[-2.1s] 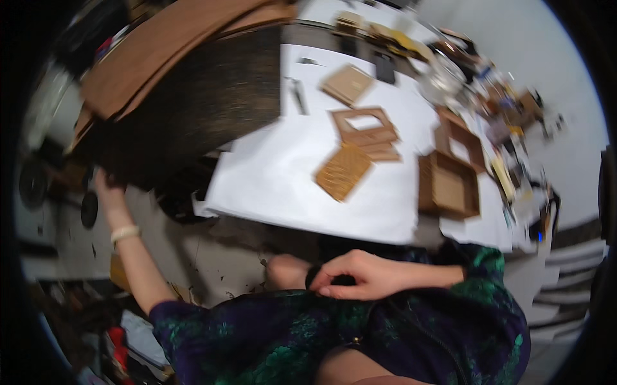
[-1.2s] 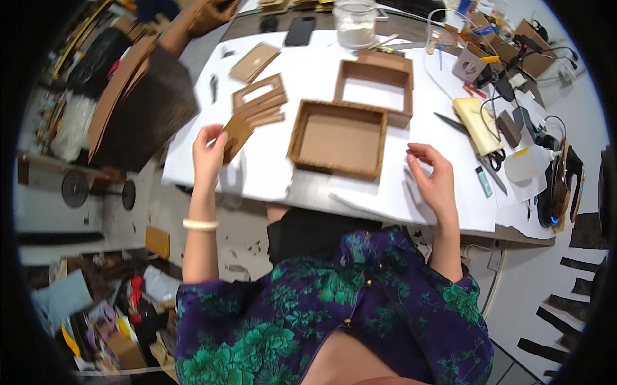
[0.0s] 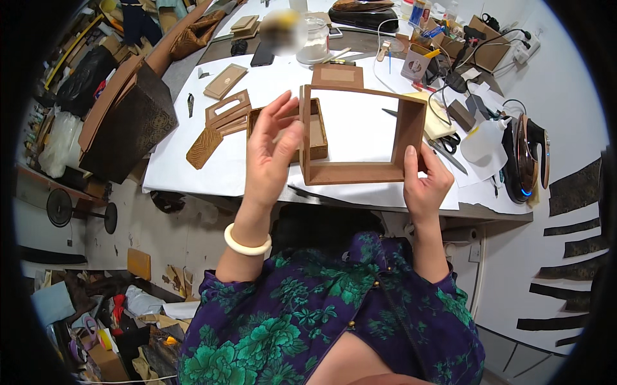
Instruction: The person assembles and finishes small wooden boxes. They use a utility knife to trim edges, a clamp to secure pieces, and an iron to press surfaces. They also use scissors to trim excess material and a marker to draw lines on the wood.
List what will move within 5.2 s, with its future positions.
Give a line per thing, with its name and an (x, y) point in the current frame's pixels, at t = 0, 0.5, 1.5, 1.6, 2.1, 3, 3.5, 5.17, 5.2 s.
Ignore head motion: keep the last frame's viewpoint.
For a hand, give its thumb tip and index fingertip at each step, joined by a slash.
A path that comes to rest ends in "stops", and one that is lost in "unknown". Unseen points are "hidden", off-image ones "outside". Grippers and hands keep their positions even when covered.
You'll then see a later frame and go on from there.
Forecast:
brown open rectangular box frame: (361, 135) (393, 158) (385, 163) (389, 162) (380, 159) (380, 159) (388, 161) (367, 189) (365, 190)
black and copper clothes iron: (524, 157) (524, 157) (502, 113) (498, 105) (395, 125) (392, 127) (449, 125) (522, 152) (522, 152)
left hand: (294, 124)/(290, 94) (357, 147)/(347, 113) (354, 177)/(348, 145) (358, 178)/(354, 146) (367, 185)/(358, 152) (364, 175)/(359, 142) (364, 171)/(350, 138) (351, 185)/(339, 135) (350, 186)/(337, 135)
right hand: (410, 148)/(412, 139) (432, 177)/(437, 172) unknown

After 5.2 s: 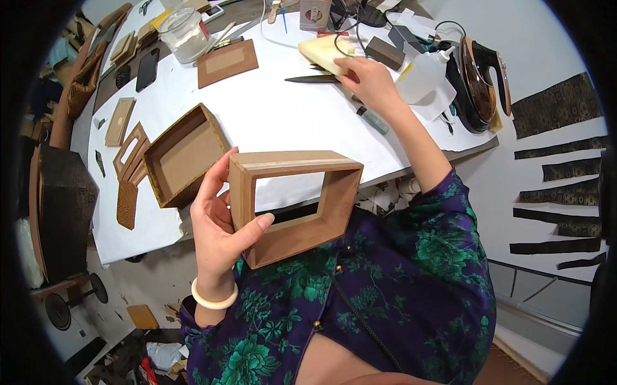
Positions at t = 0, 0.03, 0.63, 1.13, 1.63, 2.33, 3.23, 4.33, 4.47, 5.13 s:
gold brocade-covered box: (186, 156) (186, 156) (186, 156) (186, 156) (186, 156) (186, 156) (186, 156) (227, 134) (235, 130) (228, 140)
brown open rectangular box frame: (292, 202) (289, 205) (253, 206) (235, 188) (237, 173) (231, 172) (163, 162) (144, 202) (156, 189) (163, 190)
large black scissors: (323, 79) (323, 79) (345, 80) (385, 106) (366, 164) (366, 164) (325, 115) (348, 118) stops
left hand: (268, 217)/(235, 153) (266, 219)/(232, 154) (256, 214)/(201, 157) (252, 194)/(185, 149) (267, 187)/(188, 142) (265, 184)/(185, 144) (121, 183)/(124, 173) (122, 231)/(124, 219) (130, 215)/(132, 205) (129, 200)/(118, 196)
right hand: (341, 83)/(341, 69) (337, 80)/(338, 68) (380, 92)/(366, 78) (416, 157)/(425, 128) (399, 201)/(407, 177) (406, 204)/(412, 176) (338, 139)/(340, 121) (276, 130)/(275, 100) (294, 132)/(296, 97) (306, 153)/(301, 116)

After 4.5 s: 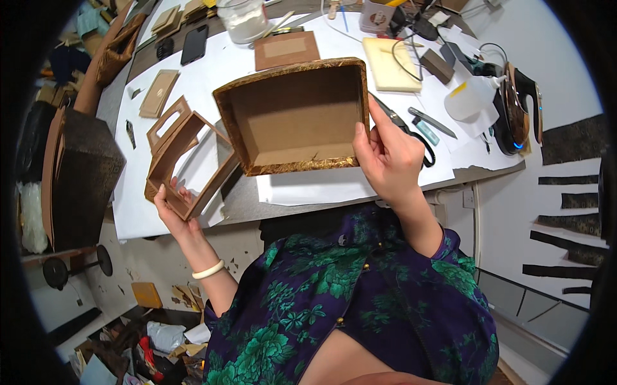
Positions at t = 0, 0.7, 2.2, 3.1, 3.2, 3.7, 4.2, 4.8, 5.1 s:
gold brocade-covered box: (296, 117) (311, 125) (372, 148) (375, 155) (373, 154) (322, 130) (305, 135) (317, 123) (327, 116)
brown open rectangular box frame: (193, 166) (202, 167) (302, 161) stops
teal lighter with black top: (426, 131) (426, 131) (421, 153) (430, 148) (432, 143) (417, 165) (411, 162) (431, 145) (399, 178)
left hand: (160, 188)/(163, 179) (163, 172)/(150, 166) (356, 133)/(378, 152) (351, 141)/(378, 149) (347, 137)/(376, 144) (244, 112)/(234, 133) (224, 115)/(208, 144) (236, 106)/(231, 135) (251, 100)/(244, 122)
right hand: (358, 129)/(367, 96) (373, 151)/(381, 115) (435, 127)/(409, 162) (429, 160)/(405, 154) (426, 159)/(405, 152) (429, 138)/(406, 172) (424, 135)/(400, 172) (422, 144)/(405, 144) (413, 146)/(386, 190)

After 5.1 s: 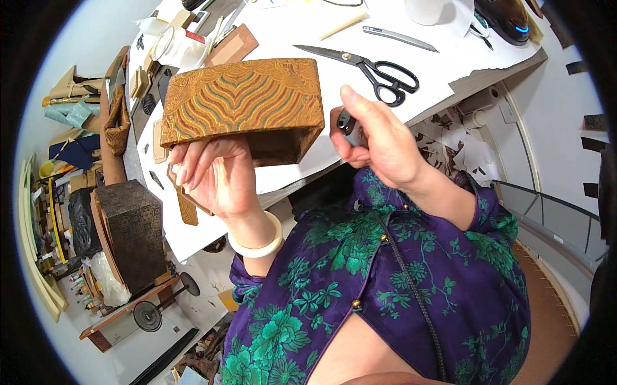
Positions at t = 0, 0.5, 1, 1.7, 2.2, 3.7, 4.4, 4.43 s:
gold brocade-covered box: (243, 108) (234, 107) (230, 112) (224, 141) (223, 142) (258, 135) stops
teal lighter with black top: (350, 127) (341, 114) (342, 104) (329, 99) (319, 106) (338, 78) (362, 86) (360, 91)
left hand: (165, 144)/(166, 164) (164, 162)/(169, 161) (164, 185)/(194, 154) (193, 252)/(243, 193) (193, 253)/(236, 193) (166, 149)/(219, 88) (248, 191)/(160, 167) (249, 191)/(160, 171)
right hand: (345, 85)/(341, 147) (339, 82)/(336, 133) (340, 76)/(338, 124) (329, 67)/(322, 120) (320, 72)/(316, 122) (300, 98)/(291, 85) (363, 46)/(342, 88) (360, 49)/(341, 91)

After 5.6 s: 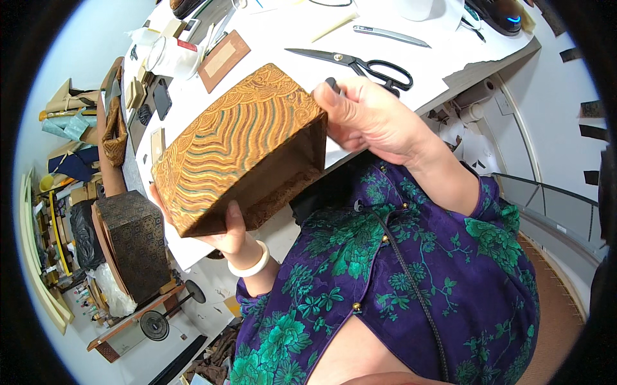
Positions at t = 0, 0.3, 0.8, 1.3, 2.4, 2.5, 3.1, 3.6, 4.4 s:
gold brocade-covered box: (241, 152) (252, 150) (252, 159) (247, 168) (244, 183) (243, 181) (259, 178) (251, 164) (190, 139)
teal lighter with black top: (334, 88) (348, 78) (330, 52) (347, 73) (339, 102) (327, 100) (336, 81) (358, 77) (326, 117)
left hand: (231, 198)/(147, 192) (227, 191)/(174, 161) (221, 197)/(187, 161) (216, 204)/(183, 160) (202, 206)/(174, 147) (204, 203)/(177, 141) (214, 192)/(184, 138) (212, 174)/(174, 121) (162, 189)/(140, 172)
right hand: (312, 89)/(333, 125) (337, 44)/(337, 94) (304, 61)/(295, 72) (351, 28)/(335, 95) (299, 121)/(335, 131) (294, 116)/(338, 139) (311, 102)/(330, 121) (360, 31)/(349, 90) (316, 85)/(327, 134)

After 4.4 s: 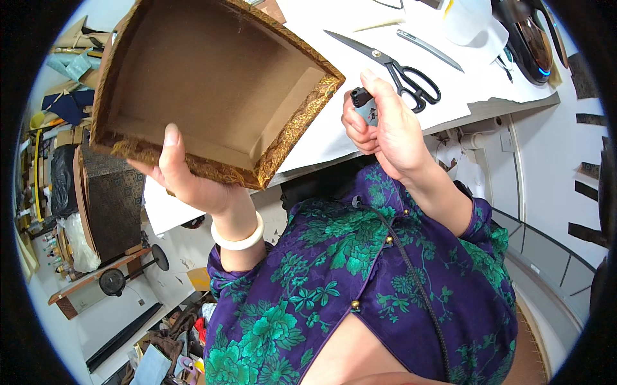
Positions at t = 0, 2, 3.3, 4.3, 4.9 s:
gold brocade-covered box: (212, 89) (184, 124) (223, 105) (241, 102) (240, 102)
teal lighter with black top: (365, 106) (355, 105) (367, 104) (351, 102) (342, 110)
left hand: (167, 136)/(144, 114) (202, 191)/(160, 161) (173, 132)/(177, 108) (185, 119)/(197, 96) (212, 124)/(225, 100)
right hand: (365, 72)/(360, 122) (355, 75)/(356, 125) (389, 61)/(353, 124) (349, 63)/(341, 115) (375, 46)/(335, 135)

